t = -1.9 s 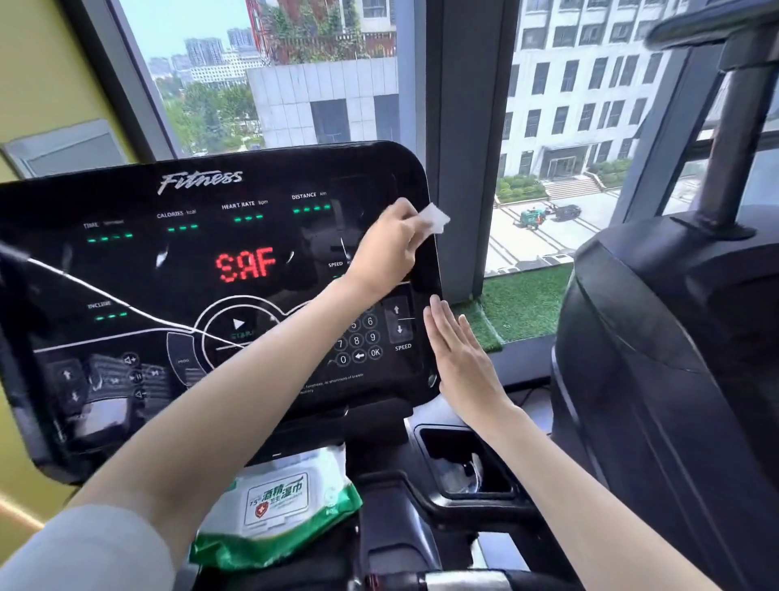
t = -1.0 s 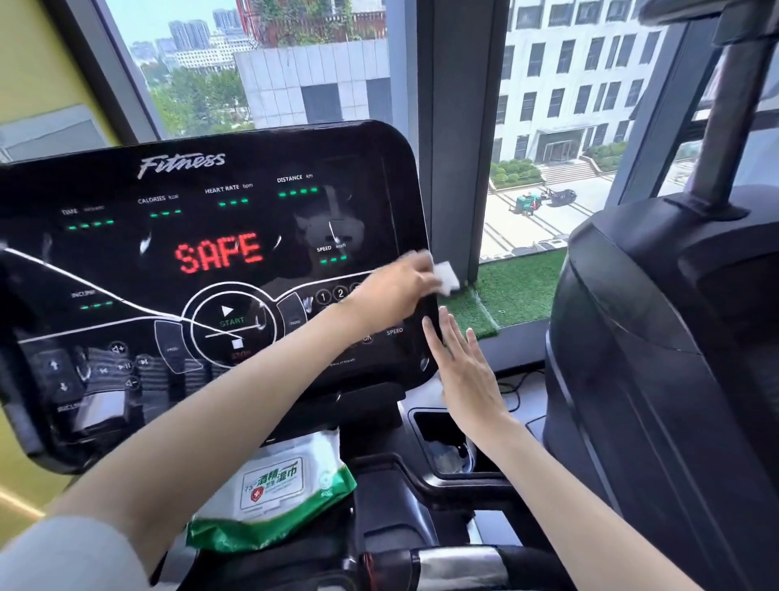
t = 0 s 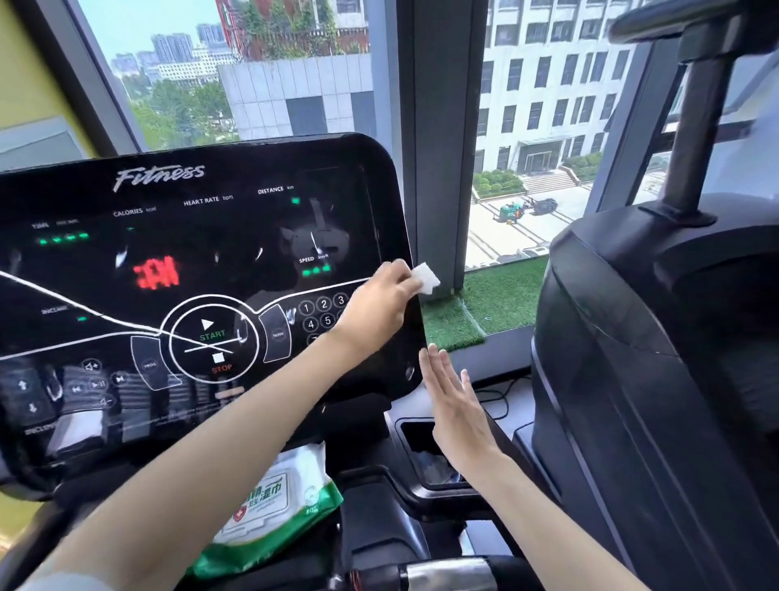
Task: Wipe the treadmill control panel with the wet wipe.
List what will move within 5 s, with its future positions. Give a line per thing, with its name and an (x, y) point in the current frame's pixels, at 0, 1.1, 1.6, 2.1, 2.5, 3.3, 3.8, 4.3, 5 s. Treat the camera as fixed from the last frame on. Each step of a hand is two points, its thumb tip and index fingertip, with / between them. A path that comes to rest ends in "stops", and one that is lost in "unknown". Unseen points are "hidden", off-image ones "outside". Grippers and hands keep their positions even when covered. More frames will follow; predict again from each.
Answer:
white wet wipe: (425, 279) (419, 387) (376, 381) (351, 385) (318, 400) (51, 475) (62, 465) (283, 400) (425, 356)
left hand: (396, 303)/(411, 293) (392, 376)/(415, 385) (342, 377)/(371, 385) (307, 409)/(341, 397) (284, 408)/(318, 392) outside/(45, 482) (16, 483)/(57, 464) (240, 422)/(276, 402) (399, 361)/(423, 349)
right hand: (453, 408)/(431, 346) (449, 392)/(441, 344) (449, 408)/(434, 351) (425, 410)/(416, 361) (368, 437)/(359, 370) (206, 478)/(180, 438) (208, 485)/(173, 456) (338, 438)/(320, 403) (449, 379)/(431, 357)

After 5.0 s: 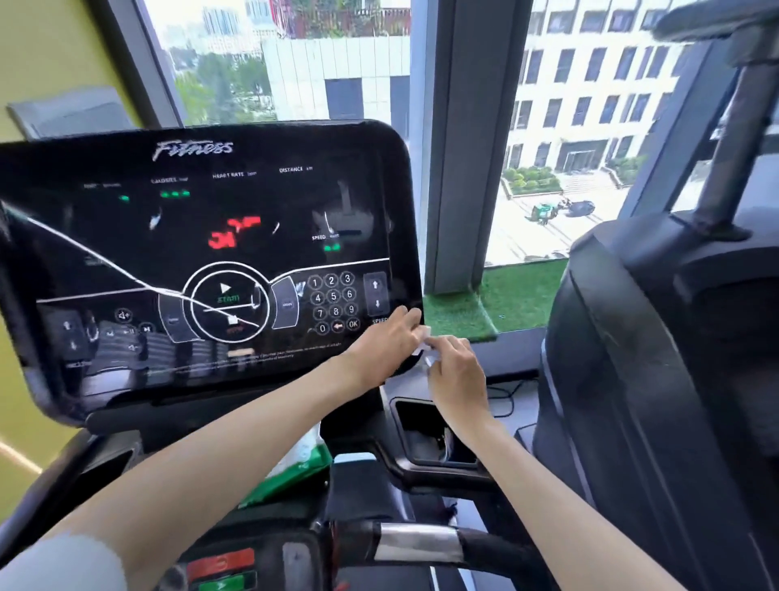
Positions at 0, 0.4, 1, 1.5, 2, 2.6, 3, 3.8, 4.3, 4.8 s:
white wet wipe: (422, 338) (421, 191) (291, 119) (58, 148) outside outside outside (24, 176) outside (13, 193)
left hand: (398, 340)/(421, 331) (391, 206)/(407, 203) (269, 142)/(288, 134) (58, 144)/(64, 154) outside outside/(27, 256) outside (38, 183)/(43, 176) (18, 208)/(26, 195) (18, 205)/(26, 198)
right hand: (443, 362)/(428, 339) (424, 292)/(423, 227) (310, 241)/(302, 172) (157, 255)/(119, 183) (29, 255)/(19, 229) (3, 245)/(3, 248) (155, 263)/(137, 228) (213, 250)/(166, 202) (198, 236)/(175, 199) (201, 235)/(173, 197)

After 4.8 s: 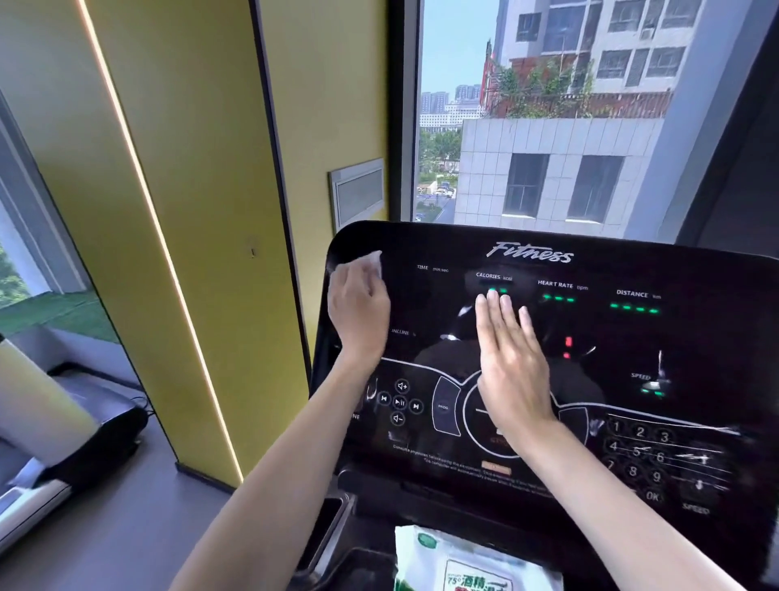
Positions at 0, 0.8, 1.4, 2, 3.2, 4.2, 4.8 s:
white wet wipe: (366, 263) (456, 273) (473, 268) (511, 277) (559, 275) (719, 314) (744, 298)
left hand: (367, 274)/(372, 268) (450, 283)/(453, 281) (465, 277)/(473, 268) (507, 291)/(516, 273) (558, 309)/(572, 272) (686, 322)/(714, 311) (706, 306)/(743, 294)
right hand: (514, 342)/(494, 295) (516, 359)/(491, 299) (602, 392)/(586, 313) (600, 391)/(583, 311) (711, 434)/(713, 354) (688, 455)/(692, 367) (720, 501)/(723, 420)

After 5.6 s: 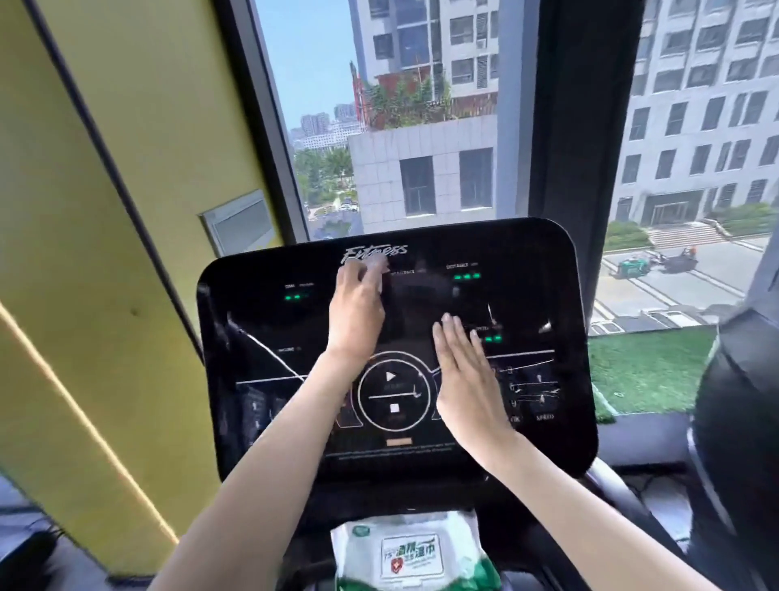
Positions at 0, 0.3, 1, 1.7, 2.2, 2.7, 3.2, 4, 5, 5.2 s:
white wet wipe: (375, 262) (223, 310) (231, 337) (268, 346) (268, 348) (259, 336) (337, 317) (340, 315) (363, 346) (315, 310)
left hand: (364, 292)/(381, 263) (218, 320)/(209, 305) (237, 356)/(237, 328) (258, 367)/(266, 340) (269, 368)/(274, 344) (263, 350)/(257, 326) (316, 330)/(331, 312) (338, 321)/(338, 313) (343, 365)/(362, 336) (318, 325)/(322, 302)
right hand: (456, 383)/(444, 324) (404, 390)/(377, 334) (390, 371)/(380, 336) (391, 368)/(377, 334) (389, 367)/(378, 337) (394, 367)/(379, 336) (392, 369)/(377, 335) (400, 378)/(377, 336) (466, 404)/(440, 350) (464, 402)/(439, 350)

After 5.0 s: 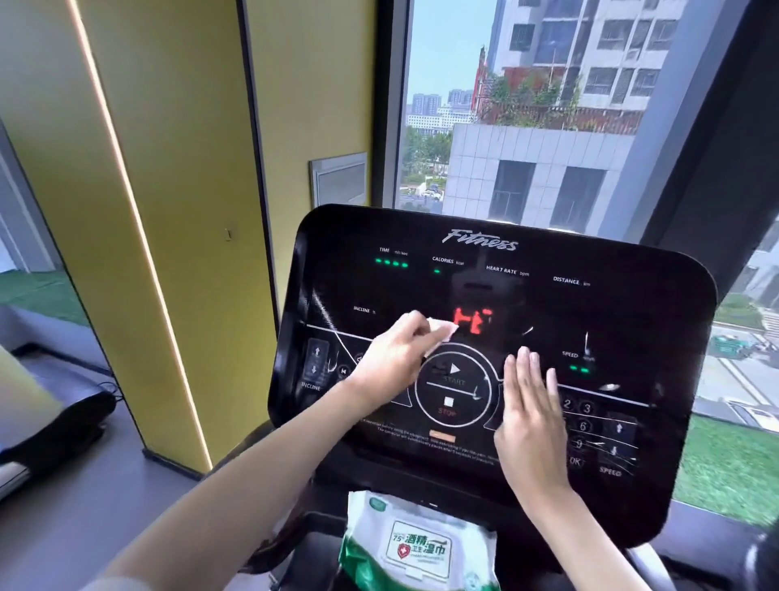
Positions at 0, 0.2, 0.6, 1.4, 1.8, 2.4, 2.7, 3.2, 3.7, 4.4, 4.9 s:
white wet wipe: (441, 330) (405, 280) (495, 318) (490, 305) (495, 317) (481, 285) (507, 304) (546, 355) (536, 289) (609, 363) (570, 306)
left hand: (414, 343)/(443, 320) (404, 295)/(414, 274) (470, 329)/(502, 310) (469, 314)/(493, 302) (468, 337)/(505, 316) (462, 298)/(484, 280) (483, 312)/(514, 298) (507, 355)/(551, 348) (521, 300)/(545, 281) (575, 358)/(609, 355) (537, 323)/(572, 307)
right hand: (528, 426)/(519, 361) (527, 423)/(518, 362) (522, 423)/(515, 359) (528, 419)/(518, 358) (560, 440)/(547, 372) (555, 437)/(546, 371) (553, 433)/(545, 371) (553, 431)/(546, 373) (573, 450)/(566, 379) (593, 460)/(596, 395) (596, 451)/(598, 394)

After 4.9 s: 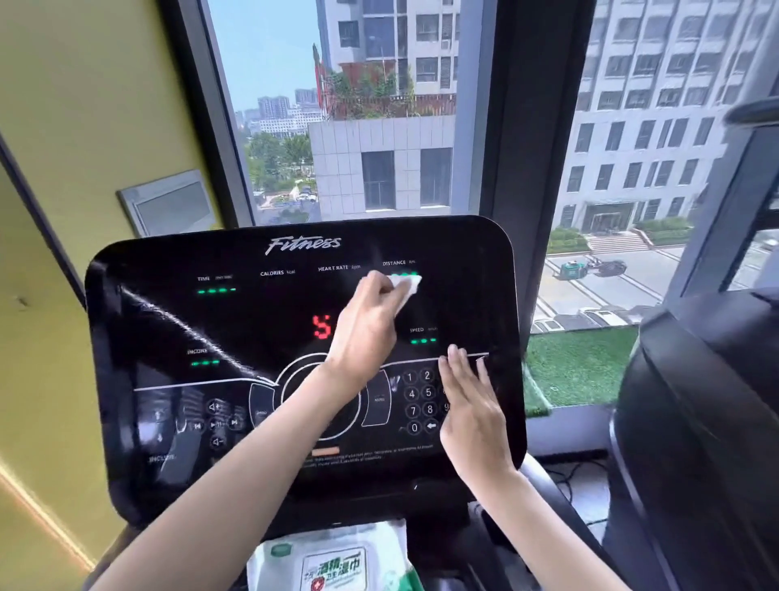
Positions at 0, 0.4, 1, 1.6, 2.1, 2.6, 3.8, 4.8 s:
white wet wipe: (405, 286) (445, 351) (437, 363) (322, 262) (387, 236) (467, 327) (380, 318) (316, 330)
left hand: (383, 310)/(407, 286) (435, 350)/(457, 342) (413, 356)/(404, 347) (331, 282)/(326, 279) (375, 269)/(391, 228) (421, 335)/(458, 325) (362, 366)/(390, 317) (296, 374)/(322, 323)
right hand: (460, 409)/(449, 358) (481, 393)/(455, 373) (438, 354)/(442, 357) (467, 367)/(450, 333) (476, 391)/(463, 332) (489, 392)/(480, 345) (473, 416)/(471, 353) (390, 420)/(377, 360)

